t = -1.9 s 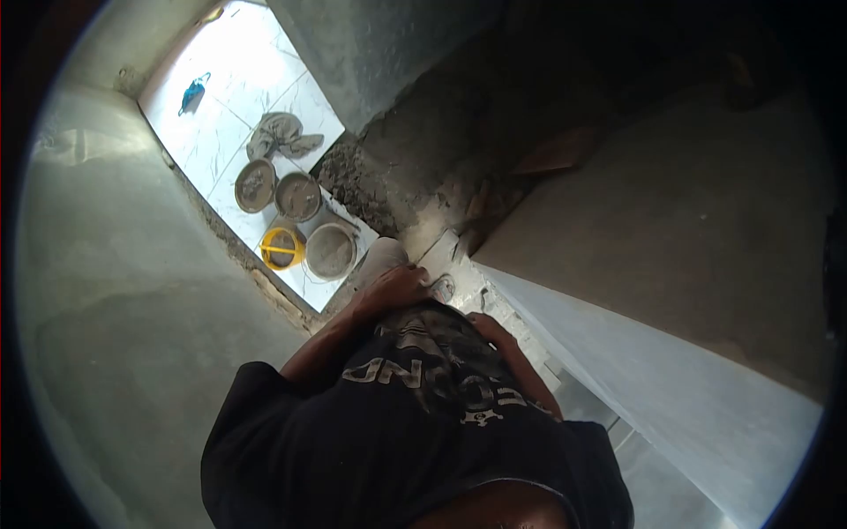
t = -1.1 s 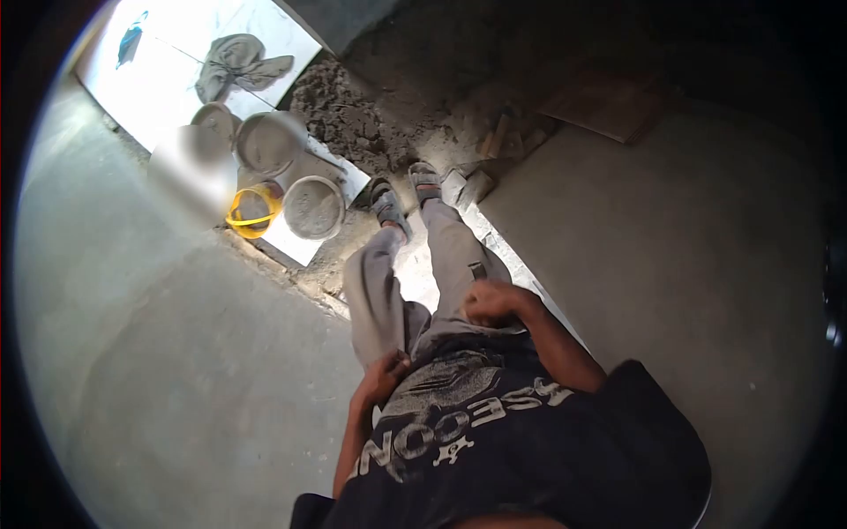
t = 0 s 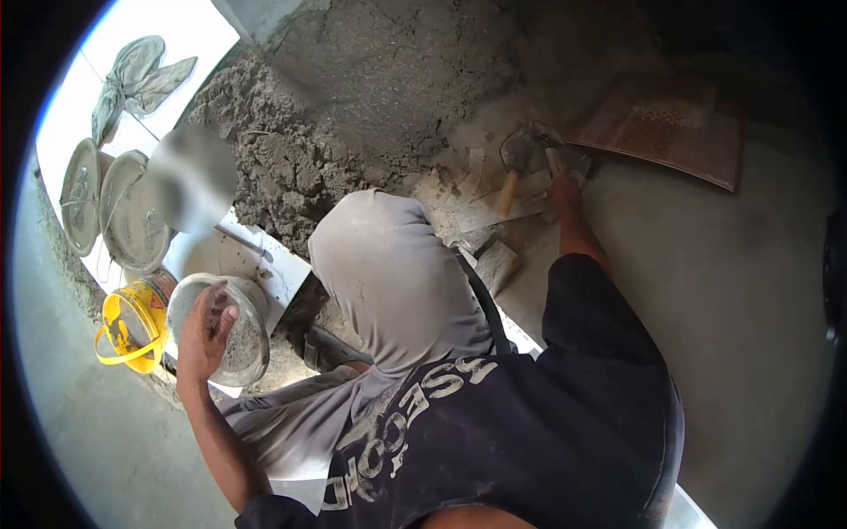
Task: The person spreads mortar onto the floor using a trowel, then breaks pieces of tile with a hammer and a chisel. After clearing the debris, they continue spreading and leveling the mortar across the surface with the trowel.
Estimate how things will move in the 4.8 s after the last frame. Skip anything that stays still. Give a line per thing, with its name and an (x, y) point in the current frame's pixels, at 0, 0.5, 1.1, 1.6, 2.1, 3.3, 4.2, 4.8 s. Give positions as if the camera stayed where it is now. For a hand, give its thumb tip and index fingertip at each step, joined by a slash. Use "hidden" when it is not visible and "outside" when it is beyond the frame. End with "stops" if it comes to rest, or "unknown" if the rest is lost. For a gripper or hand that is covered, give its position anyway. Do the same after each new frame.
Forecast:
pointed trowel with wooden handle: (512, 172) (513, 165) (389, 167) (264, 244) (394, 83) (235, 219) (422, 22) (207, 152)
hatchet-like hammer with wooden handle: (553, 159) (536, 182) stops
left hand: (234, 306)/(223, 282) (250, 312)/(235, 280) (210, 315)/(190, 285) (196, 333)/(175, 306) (206, 340)/(180, 308) (216, 361)/(190, 328) (234, 355)/(208, 327) (231, 402)/(202, 374)
right hand: (553, 177)/(561, 162) (493, 182)/(512, 177) (388, 217)/(396, 208) (293, 240)/(300, 223) (407, 110)/(423, 107) (274, 205)/(284, 189) (448, 33)/(463, 28) (237, 154)/(255, 140)

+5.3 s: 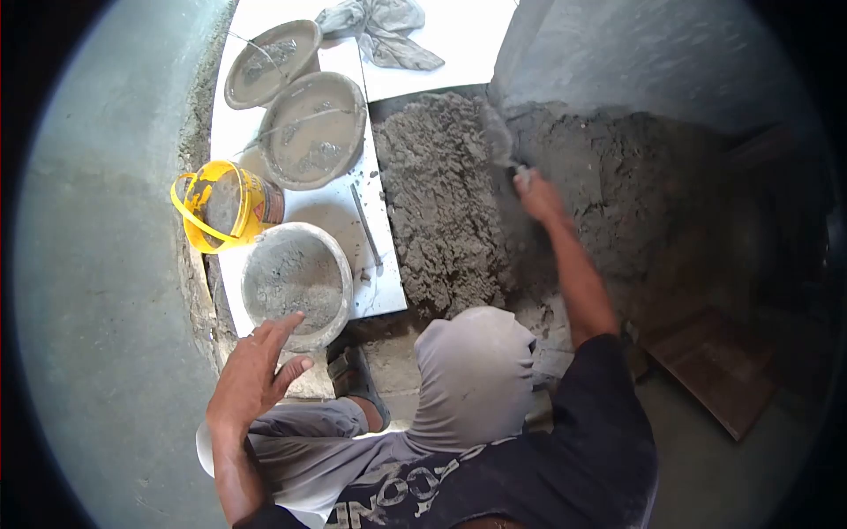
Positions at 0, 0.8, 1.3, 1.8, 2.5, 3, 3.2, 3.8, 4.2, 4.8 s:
pointed trowel with wooden handle: (503, 145) (513, 196) (465, 308) (461, 292) (438, 217) (447, 275) (435, 240) (484, 243) (535, 284) (557, 322)
hatchet-like hammer with wooden handle: (614, 363) (614, 363) (614, 363) (614, 363) (614, 363) (614, 363) (614, 363) (614, 363) (614, 363) (646, 353)
left hand: (310, 360)/(295, 313) (303, 379)/(292, 330) (323, 375)/(321, 322) (328, 377)/(326, 324) (317, 396)/(301, 348) (317, 405)/(304, 354) (314, 406)/(300, 354) (384, 360)/(390, 349) (510, 341)/(509, 331) (538, 345)/(528, 351)
right hand: (518, 174)/(531, 173) (524, 230)/(531, 231) (497, 319)/(506, 303) (493, 321)/(501, 307) (467, 212)/(479, 203) (470, 263)/(483, 250) (459, 224)/(475, 210) (481, 266)/(477, 269) (531, 319)/(530, 311) (634, 353)/(633, 356)

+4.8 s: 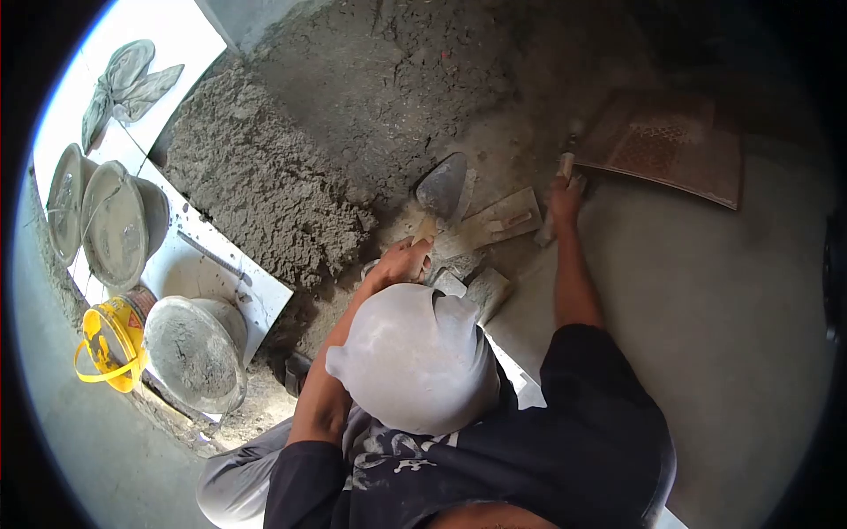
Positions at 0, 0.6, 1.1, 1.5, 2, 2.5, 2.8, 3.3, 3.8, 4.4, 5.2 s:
pointed trowel with wooden handle: (437, 198) (457, 189) (459, 189) (458, 188) (455, 185) (451, 182) (450, 183) stops
hatchet-like hammer with wooden handle: (565, 167) (497, 210) (500, 212) (520, 208) (511, 211) (519, 196) (503, 191) (520, 197) (524, 187) (498, 187) (492, 195)
left hand: (431, 236)/(429, 247) (446, 207)/(433, 197) (444, 211)/(428, 202) (443, 204)/(426, 201) (434, 235)/(421, 212) (427, 225)/(416, 201) (427, 225)/(418, 202) (426, 222)/(414, 200) (426, 223)/(411, 208) stops
right hand: (555, 174)/(557, 178) (489, 218)/(499, 220) (490, 214)/(500, 216) (497, 197)/(498, 205) (496, 208)/(489, 217) (498, 187)/(490, 203) (508, 186)/(496, 204) (504, 184)/(492, 199) (503, 179)/(491, 192) (494, 181)/(489, 201) (485, 193)/(485, 207)

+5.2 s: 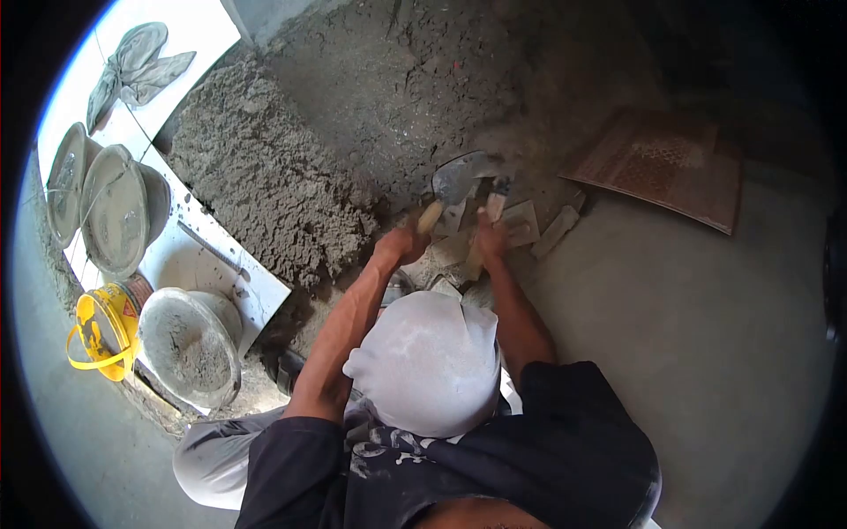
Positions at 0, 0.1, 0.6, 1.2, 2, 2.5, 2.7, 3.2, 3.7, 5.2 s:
pointed trowel with wooden handle: (449, 188) (447, 188) (455, 208) (454, 206) (454, 209) (452, 208) stops
hatchet-like hammer with wooden handle: (494, 206) (499, 207) (531, 211) (485, 216) (481, 220) (503, 224) (495, 220) (489, 224) (505, 224) (474, 227)
left hand: (428, 233)/(415, 216) (427, 231)/(415, 212) (443, 233)/(433, 219) (440, 230)/(426, 215) (442, 231)/(428, 218) (438, 233)/(425, 217) (438, 232)/(424, 220) stops
right hand: (487, 205)/(485, 218) (487, 208)/(486, 219) (505, 215)/(512, 219) (476, 228)/(486, 230) (481, 220)/(478, 232) (474, 218)/(474, 228) (480, 225)/(480, 239) (477, 233)/(476, 239) (476, 235)/(477, 240) (472, 235)/(476, 233)

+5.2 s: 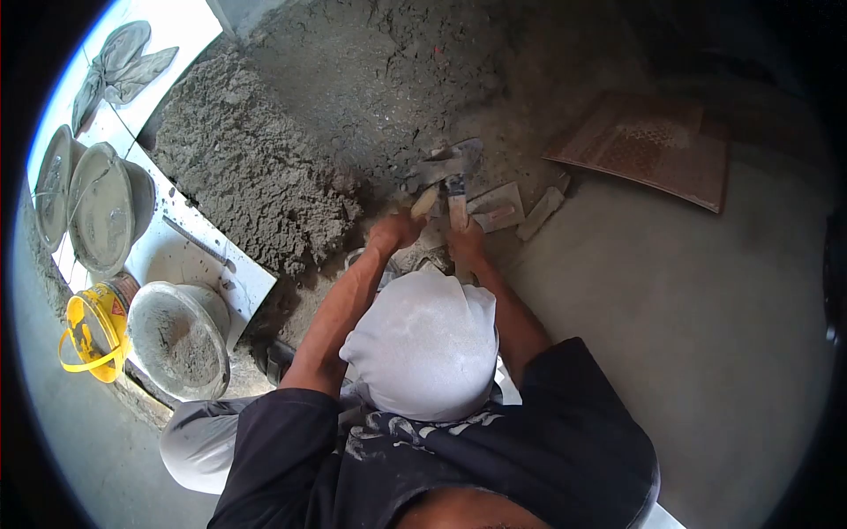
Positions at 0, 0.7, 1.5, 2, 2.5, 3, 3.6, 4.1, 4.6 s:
pointed trowel with wooden handle: (434, 185) (446, 172) (440, 177) (441, 173) (440, 178) (446, 173) (436, 175) (431, 177) (430, 179)
hatchet-like hammer with wooden handle: (458, 209) (466, 215) (484, 218) (454, 226) (487, 220) (458, 217) (468, 211) (470, 199) (472, 190)
left hand: (425, 215)/(406, 208) (431, 219)/(410, 218) (436, 222)/(428, 231) (434, 227)/(419, 228) (429, 225)/(415, 230) (432, 222)/(417, 228) (422, 218)/(407, 225) (421, 219)/(404, 229) (419, 226)/(401, 236)
right hand: (457, 216)/(461, 215) (457, 224)/(467, 222) (453, 237)/(458, 240) (448, 244)/(462, 244) (454, 236)/(465, 234) (446, 236)/(459, 234) (449, 226)/(460, 226) (453, 213)/(460, 219) (456, 198)/(460, 204)

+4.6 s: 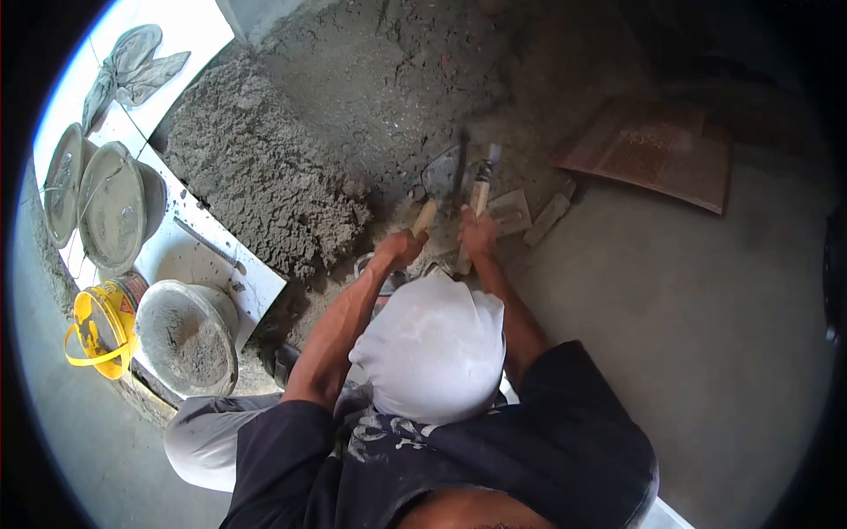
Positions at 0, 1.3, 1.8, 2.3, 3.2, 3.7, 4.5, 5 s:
hatchet-like hammer with wooden handle: (479, 196) (501, 198) (498, 195) (484, 190) (487, 209) (475, 227) (518, 195) (502, 210)
left hand: (427, 231)/(410, 241) (429, 229)/(412, 240) (424, 205)/(406, 195) (423, 212)/(408, 209) (422, 211)/(404, 208) (421, 212)/(403, 209) (416, 214)/(408, 198) (406, 220)/(410, 193)
right hand: (464, 203)/(468, 210) (489, 204)/(492, 215) (485, 198)/(493, 201) (475, 200)/(482, 208) (472, 215)/(481, 220) (467, 231)/(478, 232) (503, 198)/(506, 200) (497, 200)/(492, 208)

